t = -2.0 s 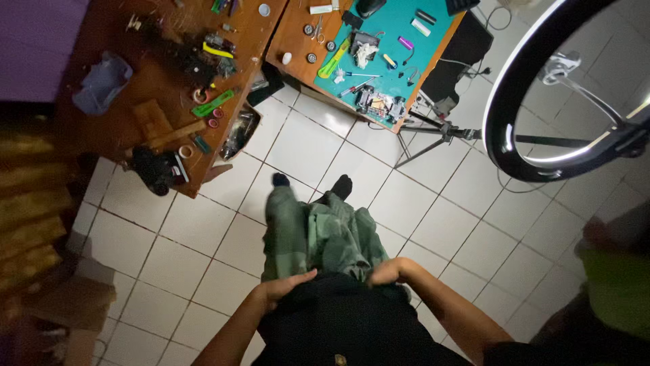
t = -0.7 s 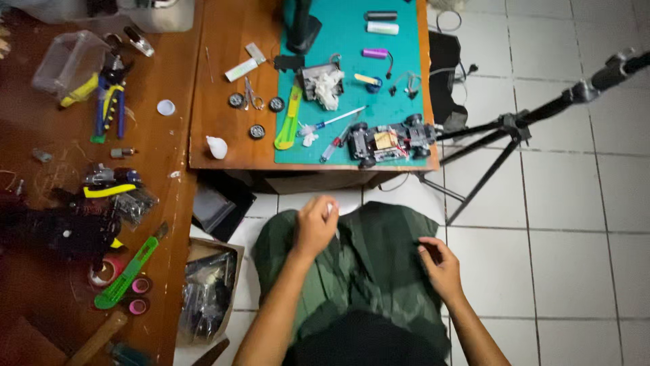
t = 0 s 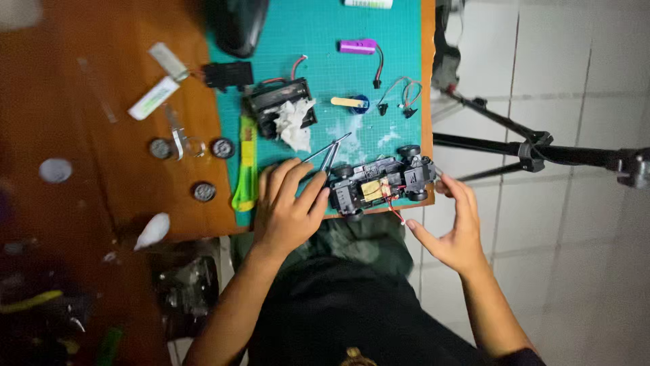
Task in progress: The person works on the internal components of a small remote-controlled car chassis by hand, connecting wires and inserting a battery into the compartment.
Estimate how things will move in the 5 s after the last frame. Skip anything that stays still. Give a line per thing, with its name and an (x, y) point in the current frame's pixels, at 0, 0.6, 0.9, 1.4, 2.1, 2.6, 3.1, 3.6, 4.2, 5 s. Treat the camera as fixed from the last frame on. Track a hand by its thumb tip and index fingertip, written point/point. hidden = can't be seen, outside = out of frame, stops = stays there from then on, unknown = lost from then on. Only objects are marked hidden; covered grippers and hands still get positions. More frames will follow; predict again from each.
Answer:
RC car chassis: (382, 184) (398, 174) (397, 156) (402, 141) stops
left hand: (325, 190)/(322, 175) (320, 159)/(318, 151) (333, 142)/(330, 136) (362, 186)/(340, 140) (351, 172)/(350, 128) stops
right hand: (410, 219)/(445, 174) (414, 191)/(461, 142) (412, 178)/(460, 127) (429, 170)/(471, 118) (443, 170)/(455, 115) (440, 169)/(453, 118) (427, 173)/(456, 118) (438, 172)/(459, 115) (436, 174)/(459, 117) (422, 168)/(457, 114)

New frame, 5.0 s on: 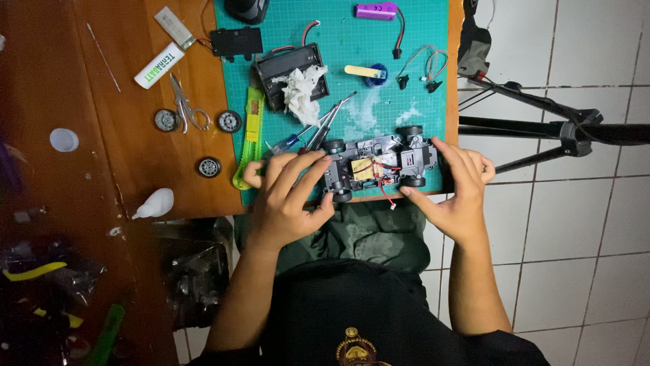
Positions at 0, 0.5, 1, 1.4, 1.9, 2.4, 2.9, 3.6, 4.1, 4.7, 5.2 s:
RC car chassis: (378, 166) (377, 165) (376, 165) (378, 163) (380, 165) (381, 170) (399, 136) (413, 139) (441, 221) (435, 199) (415, 159)
left hand: (329, 194)/(326, 160) (329, 193)/(325, 159) (329, 192)/(324, 160) (331, 196)/(326, 160) (330, 198)/(327, 165) (331, 204)/(324, 176) (348, 183)/(340, 153) (356, 187)/(353, 166) (390, 260)/(387, 241) (380, 224)/(379, 202) (365, 192)/(363, 167)
right hand: (400, 191)/(435, 142) (418, 192)/(434, 142) (409, 191)/(432, 140) (410, 189)/(434, 139) (415, 190)/(437, 138) (418, 194)/(443, 141) (444, 145)/(460, 106) (448, 143)/(480, 106) (480, 229)/(496, 183) (467, 225)/(497, 169) (443, 180)/(475, 122)

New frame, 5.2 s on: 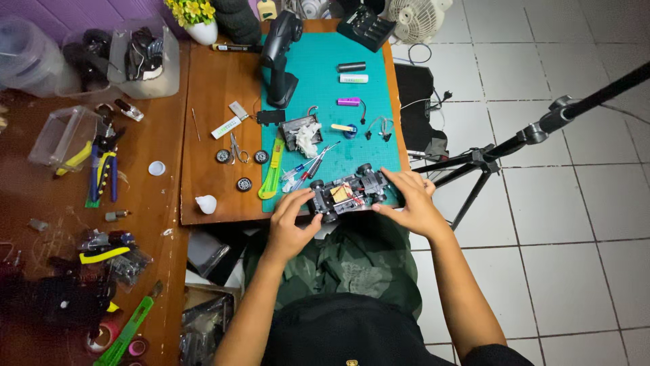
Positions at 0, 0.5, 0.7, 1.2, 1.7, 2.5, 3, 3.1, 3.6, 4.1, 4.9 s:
RC car chassis: (348, 193) (352, 192) (351, 189) (350, 187) (350, 187) (352, 189) (354, 192) (355, 193) (362, 199) (361, 193) (357, 155)
left hand: (318, 216)/(312, 194) (319, 216)/(315, 193) (319, 211)/(314, 187) (315, 208)/(308, 187) (316, 210)/(310, 191) (318, 204)/(312, 183) (343, 172)/(354, 161) (344, 173)/(354, 164) (353, 182)/(356, 181) (345, 176)/(351, 175) (342, 171)/(343, 170)
right hand: (374, 211)/(383, 172) (378, 213)/(391, 173) (377, 212)/(392, 172) (377, 212)/(395, 170) (375, 211)/(395, 170) (367, 212)/(396, 172) (361, 213)/(387, 179) (361, 213)/(387, 179) (365, 210)/(392, 179) (370, 206)/(384, 175) (371, 165)/(375, 163)

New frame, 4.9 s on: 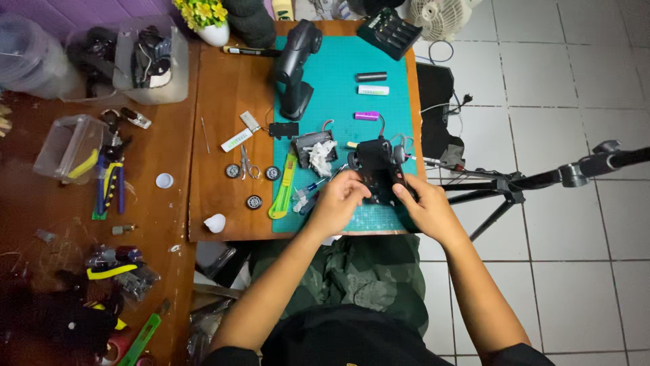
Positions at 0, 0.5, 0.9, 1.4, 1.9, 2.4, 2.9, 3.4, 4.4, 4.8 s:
RC car chassis: (381, 175) (375, 179) (378, 176) (396, 203) (383, 208) (376, 208) (382, 209) stops
red wire with white connector: (327, 124) (327, 124) (327, 124) (327, 124) (327, 124) (327, 124) (327, 124) (327, 124) (360, 231) (388, 279)
black plastic tray: (315, 148) (315, 148) (315, 148) (315, 148) (315, 148) (315, 148) (312, 152) (289, 167) (298, 184) (298, 184)
crumpled white tissue: (322, 157) (322, 157) (322, 157) (322, 157) (322, 157) (322, 157) (322, 157) (295, 174) (306, 185) (306, 185)
left hand: (363, 190)/(364, 188) (361, 181)/(355, 189) (360, 183)/(351, 171) (355, 213)/(375, 200) (347, 220)/(355, 208) (327, 199)/(322, 181) (293, 144)/(292, 144) (267, 160)/(267, 166) (360, 219)/(363, 226) (382, 289)/(382, 283)
right hand: (396, 187)/(399, 184) (386, 191)/(392, 181) (389, 188)/(396, 190) (413, 215)/(421, 193) (395, 221)/(404, 207) (389, 228)/(394, 210) (397, 248)/(419, 220) (436, 243)/(447, 209) (412, 268)/(397, 259) (395, 287)/(392, 275)

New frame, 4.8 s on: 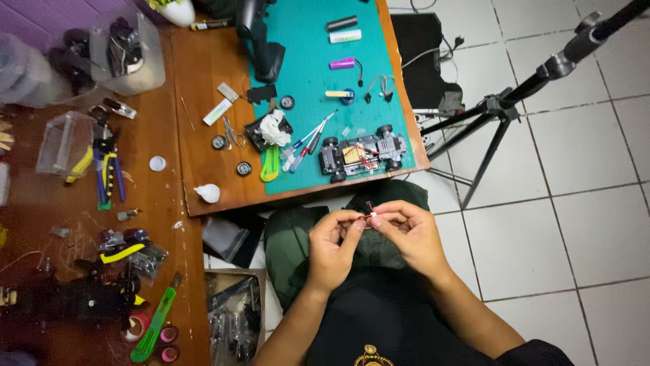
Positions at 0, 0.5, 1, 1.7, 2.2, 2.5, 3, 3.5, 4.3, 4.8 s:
red wire with white connector: (368, 212) (375, 217) (372, 223) (379, 230) (373, 231) (382, 228) (376, 225) (388, 231) (395, 232) (401, 234)
left hand: (362, 223)/(363, 218) (368, 224)/(371, 212) (369, 225)/(369, 219) (369, 228)/(379, 229) (361, 223)/(369, 238) (368, 238)/(369, 250) (373, 235)/(371, 218) (382, 241)/(375, 240) (388, 240)/(385, 236) (390, 243)/(390, 236)
right hand: (377, 222)/(374, 212) (381, 234)/(387, 228) (383, 226)/(381, 222) (385, 229)/(384, 223) (381, 238)/(381, 229) (400, 224)/(398, 223) (395, 223)/(395, 219) (403, 225)/(401, 223) (409, 228)/(407, 226) (422, 223)/(421, 221)

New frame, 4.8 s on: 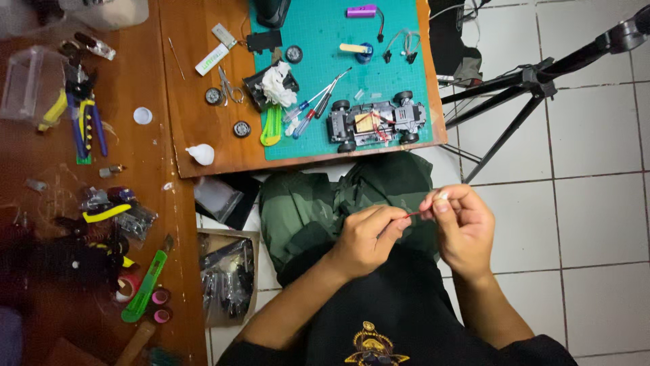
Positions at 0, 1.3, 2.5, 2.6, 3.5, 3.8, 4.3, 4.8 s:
red wire with white connector: (416, 212) (399, 189) (425, 148) (431, 147) (389, 178) (394, 176) (396, 180) (396, 182)
left hand: (405, 222)/(405, 214) (375, 192)/(377, 191) (354, 187)/(350, 168) (355, 187)/(350, 169) (371, 192)/(368, 179) (372, 194)/(368, 186) (370, 189)/(366, 183) (369, 188)/(366, 182)
right hand: (439, 202)/(437, 199) (401, 198)/(397, 190) (406, 146)/(410, 140) (409, 149)/(413, 142) (382, 197)/(384, 185) (387, 192)/(387, 182) (394, 199)/(390, 189) (393, 201)/(390, 191)

